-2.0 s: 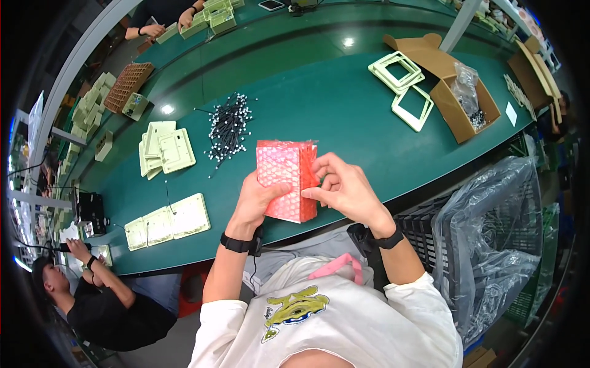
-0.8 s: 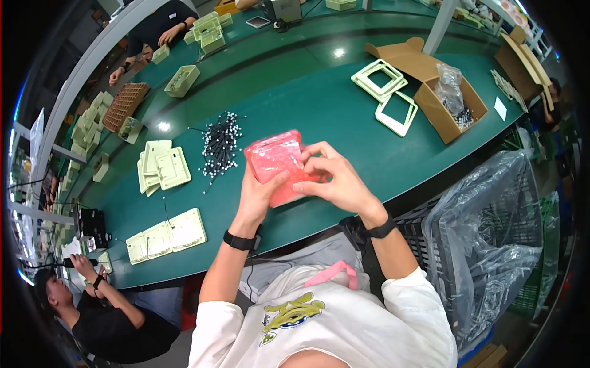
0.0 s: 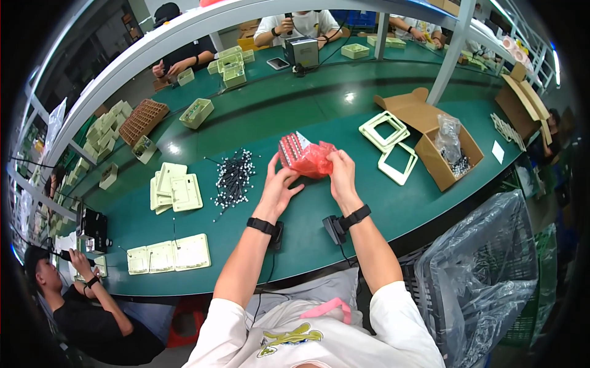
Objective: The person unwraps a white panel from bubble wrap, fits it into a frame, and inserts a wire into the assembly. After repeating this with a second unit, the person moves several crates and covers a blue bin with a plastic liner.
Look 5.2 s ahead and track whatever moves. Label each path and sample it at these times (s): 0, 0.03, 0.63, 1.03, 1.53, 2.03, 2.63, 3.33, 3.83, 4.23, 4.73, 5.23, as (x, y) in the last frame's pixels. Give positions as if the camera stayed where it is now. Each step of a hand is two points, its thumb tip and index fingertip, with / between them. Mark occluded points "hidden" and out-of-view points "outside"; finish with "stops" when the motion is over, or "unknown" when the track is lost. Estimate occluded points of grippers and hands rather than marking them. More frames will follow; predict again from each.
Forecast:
stack of panels in pink bubble sleeves: (297, 154) (295, 153) (286, 179) (292, 159) (308, 165) (307, 165) (303, 154) stops
pink bubble wrap sheet: (314, 160) (313, 161) (296, 187) (323, 156) (348, 154) stops
pale green plastic frame: (397, 163) (397, 163) (397, 163) (397, 163) (397, 163) (397, 163) (390, 157) (331, 227) (290, 245) (256, 257) stops
pale green plastic frame: hidden hidden hidden hidden hidden hidden (392, 155) (341, 219) (354, 230) (305, 229) (307, 234) (307, 234)
white rectangular panel: (304, 142) (303, 140) (290, 165) (294, 147) (307, 152) (308, 157) (306, 145) (306, 145) (306, 145) (306, 145) (306, 141) (285, 154)
left hand: (287, 162)/(279, 153) (284, 160)/(280, 153) (278, 155)/(280, 164) (280, 150)/(283, 153) (300, 160)/(305, 158) (306, 166)/(303, 155) (290, 157)/(282, 151) (318, 250)/(306, 206) (275, 268)/(280, 227) (239, 279)/(241, 242) (150, 335)/(182, 341) (217, 261)/(231, 248)
right hand: (330, 155)/(330, 157) (327, 156)/(328, 159) (305, 180)/(313, 181) (349, 143)/(347, 139) (319, 149)/(319, 150) (312, 154)/(322, 151) (380, 168)/(386, 161) (318, 223)/(328, 222) (354, 201)/(349, 202) (278, 241)/(277, 240) (305, 159)/(323, 140) (298, 178)/(312, 159)

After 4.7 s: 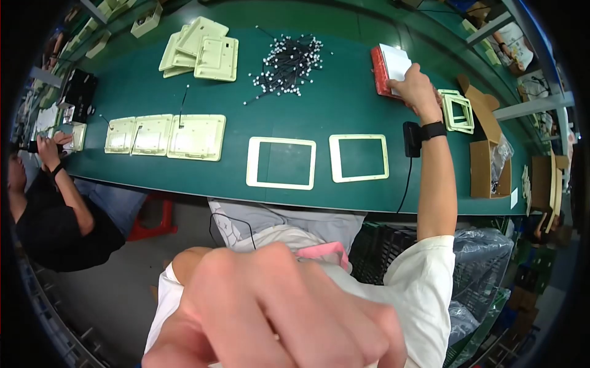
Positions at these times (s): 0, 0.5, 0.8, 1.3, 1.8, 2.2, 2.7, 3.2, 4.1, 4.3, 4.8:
white rectangular panel: (396, 63) (389, 62) (331, 121) (318, 168) (302, 145) (288, 167) (289, 165) (285, 158) (289, 166) (285, 165) (280, 166)
white rectangular panel: hidden (387, 67) (336, 144) (314, 174) (361, 218) (363, 158) (357, 159) (353, 159) (348, 162) stops
left hand: outside/(233, 364) (338, 171)/(346, 149) (341, 125)/(333, 102) (313, 139)/(330, 146) (300, 143)/(316, 136) (277, 191)/(292, 156) (274, 187)/(295, 156) (273, 184)/(289, 147) (274, 170)/(257, 149) (243, 178)/(231, 154) (249, 178)/(245, 146)
right hand: (386, 79)/(411, 74) (390, 95)/(411, 86) (336, 175)/(346, 144) (329, 201)/(298, 178) (356, 223)/(363, 178) (367, 177)/(354, 141) (358, 178)/(346, 144) (357, 177)/(348, 142) (289, 194)/(296, 138) (303, 190)/(282, 145) (297, 189)/(273, 157)

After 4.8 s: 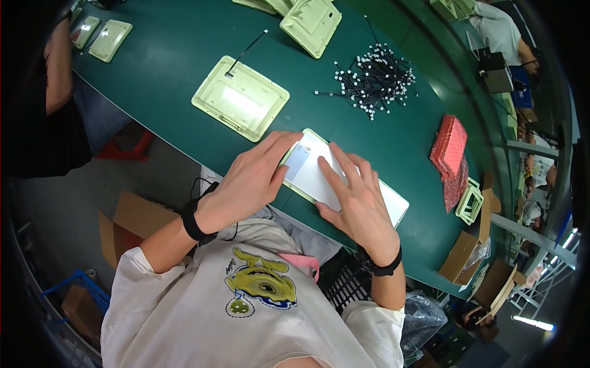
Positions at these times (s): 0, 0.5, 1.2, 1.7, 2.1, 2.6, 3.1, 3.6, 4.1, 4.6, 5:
white rectangular panel: (388, 201) (388, 201) (382, 205) (381, 205) (385, 200) (377, 206) stops
black wire with white connectors: hidden hidden (341, 91) (341, 91) (341, 91) (341, 91) (342, 84) (343, 77) (351, 117) (346, 128) (323, 104)
black wire with white connectors: hidden hidden hidden hidden hidden hidden (378, 95) (419, 148) (406, 179) (391, 192) (386, 199)
left hand: (284, 168)/(302, 135) (285, 169)/(306, 139) (349, 214)/(380, 192) (349, 212)/(381, 192) (351, 208)/(380, 190) (354, 181)/(368, 169) (323, 80)/(322, 75) (322, 93)/(322, 88) (338, 130)/(338, 127) (339, 153)/(336, 152) (314, 140)/(315, 134)
right hand: (326, 205)/(323, 162) (310, 197)/(319, 157) (380, 231)/(400, 200) (381, 228)/(400, 200) (400, 214)/(416, 199) (405, 185)/(410, 178) (378, 94)/(382, 101) (412, 149)/(406, 152) (396, 178)/(397, 174) (386, 190)/(391, 181) (380, 193)/(385, 187)

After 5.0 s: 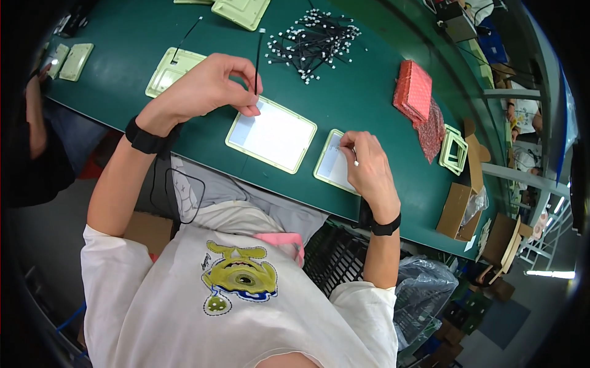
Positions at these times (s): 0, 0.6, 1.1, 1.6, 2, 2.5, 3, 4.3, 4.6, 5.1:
black wire with white connectors: (258, 64) (258, 76) (264, 87) (267, 83) (263, 89) (269, 107) hidden (268, 103) (268, 104) (256, 75)
black wire with white connectors: (353, 153) (344, 151) (351, 153) (351, 147) (363, 203) stops
pale green back cover: (242, 10) (242, 10) (242, 10) (242, 10) (242, 10) outside (288, 87) (268, 140) (271, 142) (250, 114)
left hand: (254, 100)/(254, 94) (248, 107)/(252, 97) (252, 106)/(259, 98) (253, 99)/(260, 95) (252, 104)/(259, 102) (260, 117)/(262, 116) (260, 102)/(273, 100) (234, 164)/(251, 116) (238, 164)/(253, 116) (225, 151)/(232, 88)
right hand: (346, 150)/(349, 140) (353, 150)/(348, 142) (353, 148)/(351, 141) (353, 142)/(352, 137) (352, 114)/(356, 74) (242, 9)/outside (342, 97)/(335, 82) (292, 180)/(294, 142) (295, 178)/(294, 140) (275, 155)/(280, 115)

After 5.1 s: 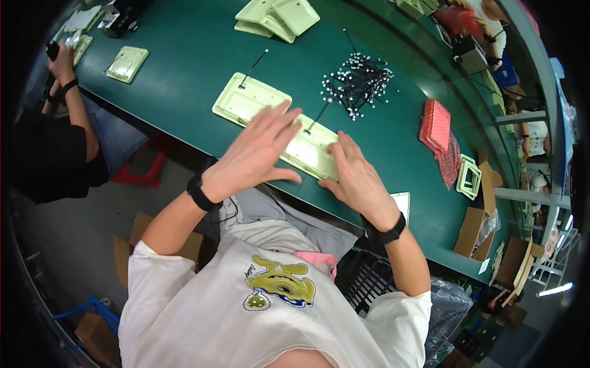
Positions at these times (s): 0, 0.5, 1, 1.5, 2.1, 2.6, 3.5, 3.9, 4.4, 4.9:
pale green plastic frame: (392, 211) (392, 211) (392, 211) (365, 193) (338, 170) stops
white rectangular panel: (398, 207) (398, 207) (398, 207) (357, 191) (338, 170) stops
black wire with white connectors: (317, 117) (239, 52) (185, 36) (178, 47) stops
black wire with white connectors: (395, 221) (395, 221) (395, 221) (360, 204) (324, 177) (324, 177) (334, 152) (337, 151) (341, 150) (344, 143)
pale green back cover: (312, 148) (240, 90) (204, 67) (194, 75) stops
pale green back cover: (296, 16) (296, 16) (296, 16) (303, 11) (323, 34) (340, 39) (370, 183) (358, 175) (352, 172) (351, 167)
stack of pale green back covers: (261, 19) (261, 19) (261, 19) (278, 12) (294, 28) (301, 33) (315, 42) stops
assembled pale green unit with wire: (251, 101) (190, 68) (164, 56) (153, 66) stops
left hand: (289, 177)/(302, 127) (254, 140)/(255, 86) (213, 91)/(208, 65) (276, 21)/outside (311, 30)/(290, 19) (295, 31)/(284, 23) (341, 169)/(345, 168) (334, 168)/(343, 162) (316, 180)/(323, 161) (315, 187)/(322, 166)
right hand: (327, 182)/(334, 151) (261, 130)/(261, 87) (430, 184)/(445, 160) (377, 200)/(398, 188) (392, 130)/(405, 129) (331, 61)/(338, 52) (403, 197)/(393, 188) (390, 194)/(379, 187) (384, 183)/(371, 179) (384, 178)/(371, 173)

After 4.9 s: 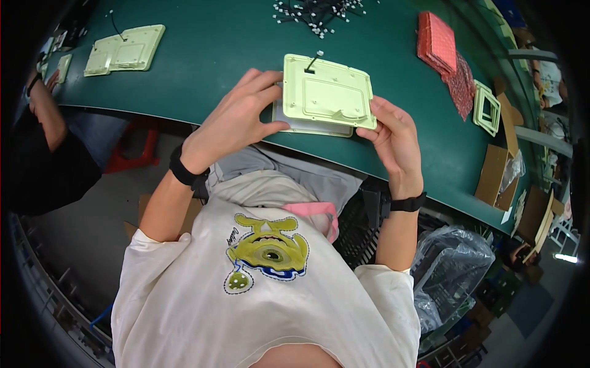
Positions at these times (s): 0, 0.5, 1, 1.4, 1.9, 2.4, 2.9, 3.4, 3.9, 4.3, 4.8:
black wire with white connectors: (313, 63) (306, 76) (308, 106) (314, 124) (318, 129) (298, 125) (206, 63) (144, 30) hidden hidden hidden
pale green back cover: (327, 91) (319, 98) (310, 106) (309, 120) (312, 128) (299, 119) (191, 45) (166, 10) hidden hidden hidden
pale green plastic frames: (487, 109) (487, 109) (487, 109) (487, 109) (487, 109) (487, 109) (487, 109) (487, 109) (491, 97) (490, 97) (492, 67)
left hand: (281, 124)/(285, 96) (273, 125)/(279, 93) (273, 132)/(280, 86) (272, 134)/(284, 95) (277, 133)/(310, 98) (281, 134)/(325, 94) (196, 83)/(228, 29) (145, 65)/(173, 5) (188, 92)/(205, 22) (342, 133)/(365, 105) (365, 69)/(371, 74)
right hand: (376, 101)/(359, 96) (370, 105)/(355, 99) (359, 117)/(356, 112) (336, 154)/(345, 91) (330, 172)/(342, 106) (318, 156)/(330, 97) (260, 98)/(269, 42) (466, 92)/(472, 91) (476, 101)/(484, 104) (481, 109)/(486, 110) (480, 96)/(484, 92)

